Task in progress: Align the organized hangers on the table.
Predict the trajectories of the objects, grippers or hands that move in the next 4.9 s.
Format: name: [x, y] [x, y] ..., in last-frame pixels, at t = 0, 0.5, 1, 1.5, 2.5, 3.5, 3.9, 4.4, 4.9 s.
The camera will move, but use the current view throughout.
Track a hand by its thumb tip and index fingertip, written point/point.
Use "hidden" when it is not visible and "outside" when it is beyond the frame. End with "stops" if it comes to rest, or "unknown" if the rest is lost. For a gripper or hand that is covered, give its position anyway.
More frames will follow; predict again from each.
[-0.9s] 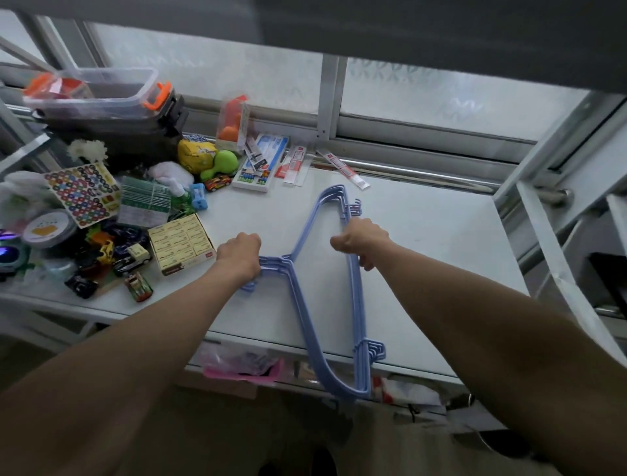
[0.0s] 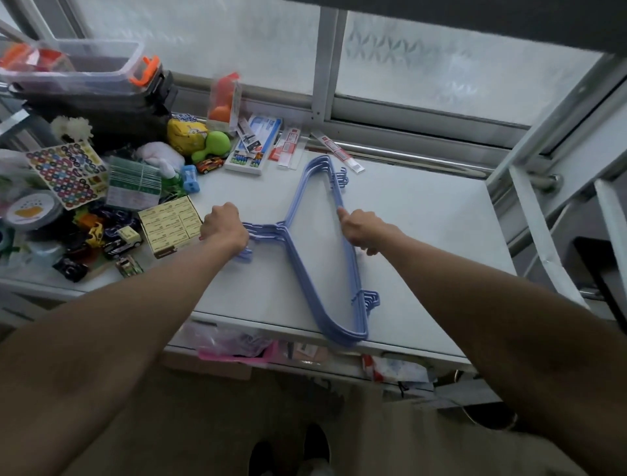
stack of blue plastic hangers: [313, 243] [312, 245] [312, 247] [315, 247] [329, 246] [437, 253] [461, 255] [470, 256] [472, 256]
left hand: [232, 233]/[228, 220] [228, 235]/[219, 223] [234, 243]/[222, 229] [234, 245]/[226, 232] [251, 241]/[242, 227] [361, 227]/[355, 217] [386, 226]/[380, 216] [397, 228]/[392, 217] [397, 228]/[392, 216]
right hand: [342, 212]/[353, 226] [374, 318]/[371, 296] [366, 314]/[366, 306] [380, 307]/[374, 296] [362, 247]/[366, 236] [468, 259]/[473, 250] [496, 265]/[500, 256] [500, 265]/[508, 257] [506, 267]/[510, 259]

